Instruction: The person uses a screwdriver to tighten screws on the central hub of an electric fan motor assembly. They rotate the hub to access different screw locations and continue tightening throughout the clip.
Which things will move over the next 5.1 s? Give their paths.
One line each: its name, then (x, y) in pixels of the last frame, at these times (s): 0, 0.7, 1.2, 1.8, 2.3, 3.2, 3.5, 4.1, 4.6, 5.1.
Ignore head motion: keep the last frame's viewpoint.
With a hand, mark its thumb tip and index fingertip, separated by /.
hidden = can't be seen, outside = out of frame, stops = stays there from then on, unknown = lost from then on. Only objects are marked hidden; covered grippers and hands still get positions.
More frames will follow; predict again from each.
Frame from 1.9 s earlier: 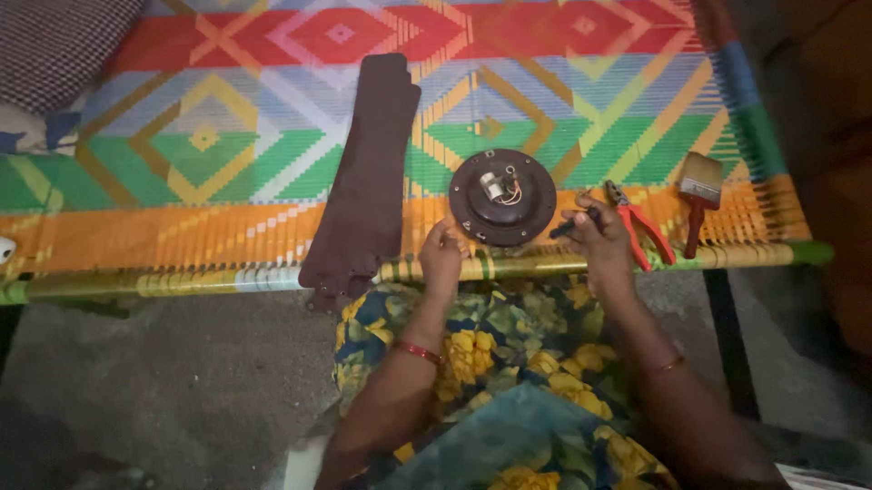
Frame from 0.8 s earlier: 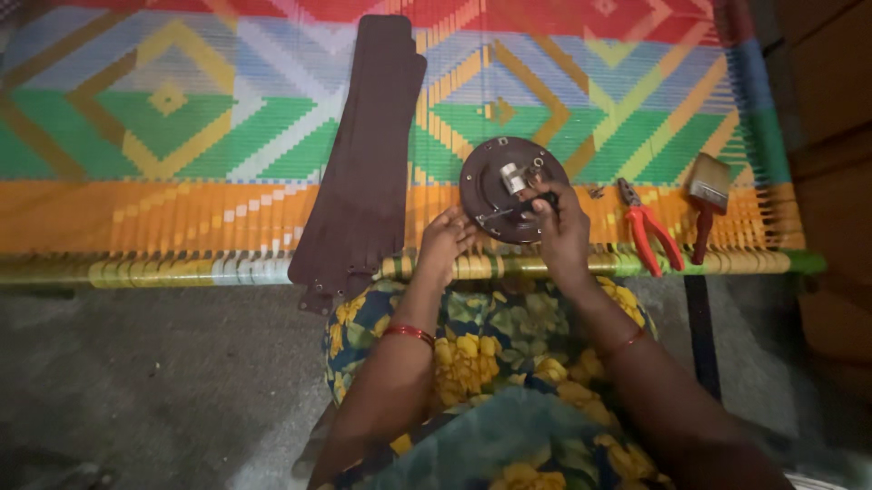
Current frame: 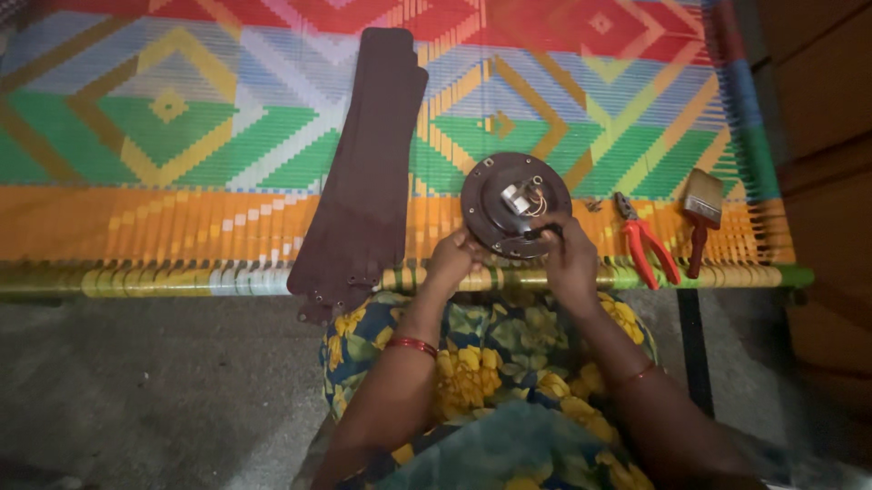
left hand: (475, 243)/(485, 234) (477, 249)/(482, 234) (470, 252)/(476, 233) (471, 248)/(481, 241) (469, 252)/(477, 237) (467, 251)/(477, 239) (466, 251)/(461, 233) (465, 251)/(477, 241) stops
right hand: (547, 231)/(541, 219) (526, 234)/(540, 212) (526, 232)/(529, 223) (525, 222)/(520, 204) (545, 220)/(551, 211) (535, 233)/(535, 216) (543, 230)/(539, 205) (542, 226)/(534, 213) (546, 231)/(544, 217) (547, 231)/(541, 218)

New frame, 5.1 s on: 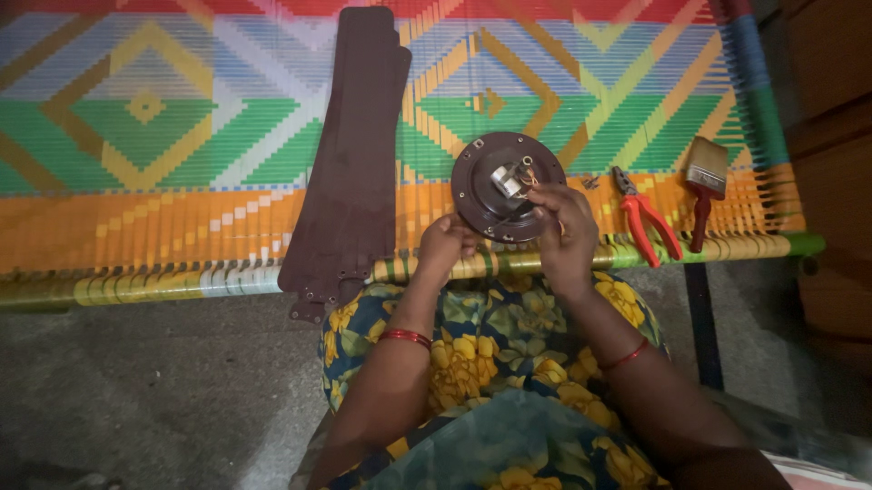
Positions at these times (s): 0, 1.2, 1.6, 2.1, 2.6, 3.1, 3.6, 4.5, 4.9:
left hand: (458, 232)/(470, 222) (457, 233)/(469, 221) (456, 232)/(469, 223) (456, 230)/(466, 220) (453, 232)/(441, 206) (460, 227)/(462, 201) (473, 235)/(485, 223) (473, 234)/(482, 222) (474, 233)/(477, 225)

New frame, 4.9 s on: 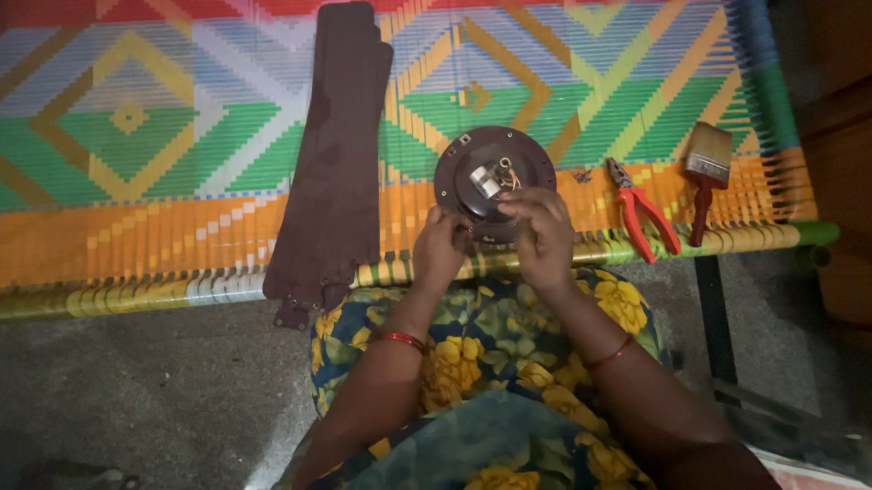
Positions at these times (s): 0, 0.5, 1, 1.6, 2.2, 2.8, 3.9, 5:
black-handled screwdriver: (499, 215) (502, 216) (493, 216) (487, 222) (490, 222) (484, 222) (483, 225) (476, 229)
right hand: (525, 217)/(507, 208) (517, 214)/(515, 196) (516, 219)/(502, 206) (499, 225)/(492, 218) (497, 221)/(499, 210) (491, 229)/(491, 214) (504, 233)/(490, 217) (488, 241)/(481, 234)

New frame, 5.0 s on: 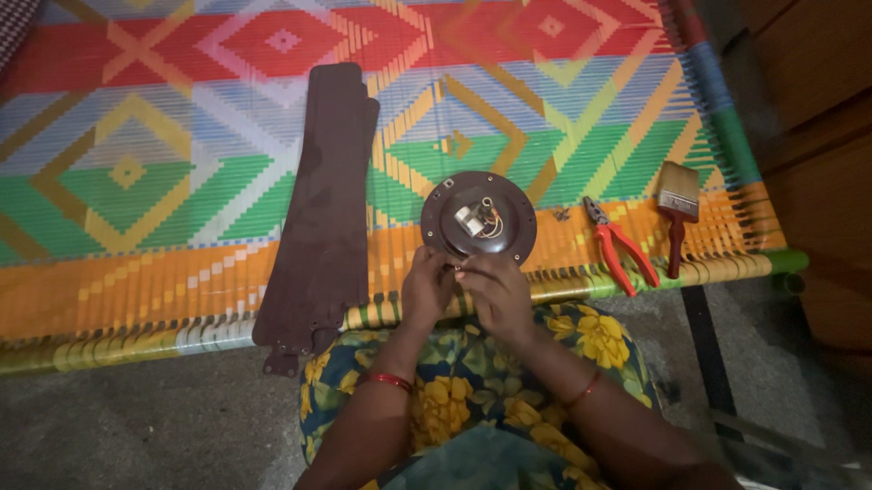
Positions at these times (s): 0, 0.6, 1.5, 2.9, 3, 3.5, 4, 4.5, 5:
round dark brown fan motor: (478, 222) (479, 227) (478, 230) (480, 231) (478, 232) (477, 254) stops
black-handled screwdriver: (458, 269) hidden hidden (541, 230) (541, 234) (547, 342) (551, 313) (512, 278) (512, 277)
left hand: (453, 271)/(454, 262) (460, 263)/(456, 266) (447, 262)/(442, 263) (432, 262)/(420, 248) (439, 259)/(428, 238) (423, 264)/(417, 235) (432, 260)/(441, 249) (443, 265)/(442, 229) (441, 263)/(442, 231)
right hand: (470, 281)/(462, 274) (489, 263)/(491, 244) (554, 222)/(559, 223) (526, 227)/(534, 223) (526, 235)/(527, 240) (508, 294)/(514, 302) (521, 273)/(523, 266) (497, 283)/(501, 244) (497, 283)/(497, 248)

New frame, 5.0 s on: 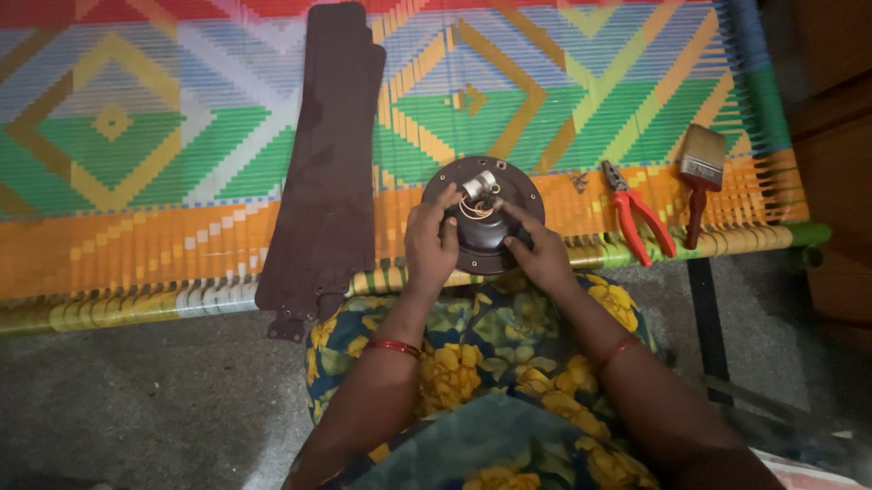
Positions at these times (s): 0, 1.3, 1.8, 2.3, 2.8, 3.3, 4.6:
round dark brown fan motor: (482, 215) (482, 215) (482, 214) (479, 220) (465, 236) (471, 234) (462, 220)
black-handled screwdriver: (522, 235) (520, 239) (550, 247) (532, 247) (523, 256) (503, 258) (492, 244)
left hand: (448, 219)/(452, 184) (457, 223)/(461, 194) (462, 224)/(468, 203) (463, 232)/(468, 203) (446, 266)/(450, 237) (445, 286)/(452, 250) (449, 263)/(443, 225)
right hand: (506, 242)/(507, 205) (506, 243)/(500, 210) (557, 210)/(550, 190) (542, 246)/(548, 241) (543, 271)/(536, 256) (505, 264)/(506, 254) (496, 253)/(494, 241)

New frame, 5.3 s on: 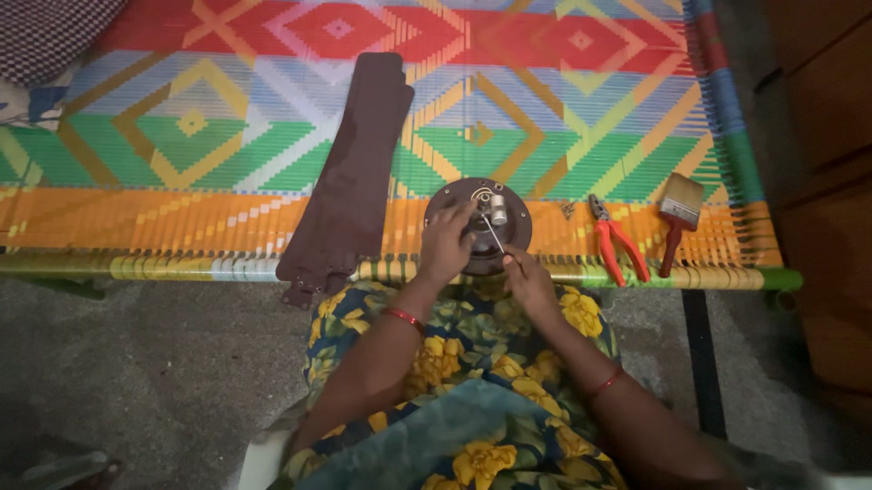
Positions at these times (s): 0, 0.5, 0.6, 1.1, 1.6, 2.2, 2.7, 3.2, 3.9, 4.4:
left hand: (473, 237)/(474, 201) (481, 254)/(473, 203) (478, 261)/(472, 206) (481, 259)/(473, 205) (482, 259)/(472, 206) (481, 261)/(471, 206) (483, 262)/(471, 206) (488, 267)/(472, 209) stops

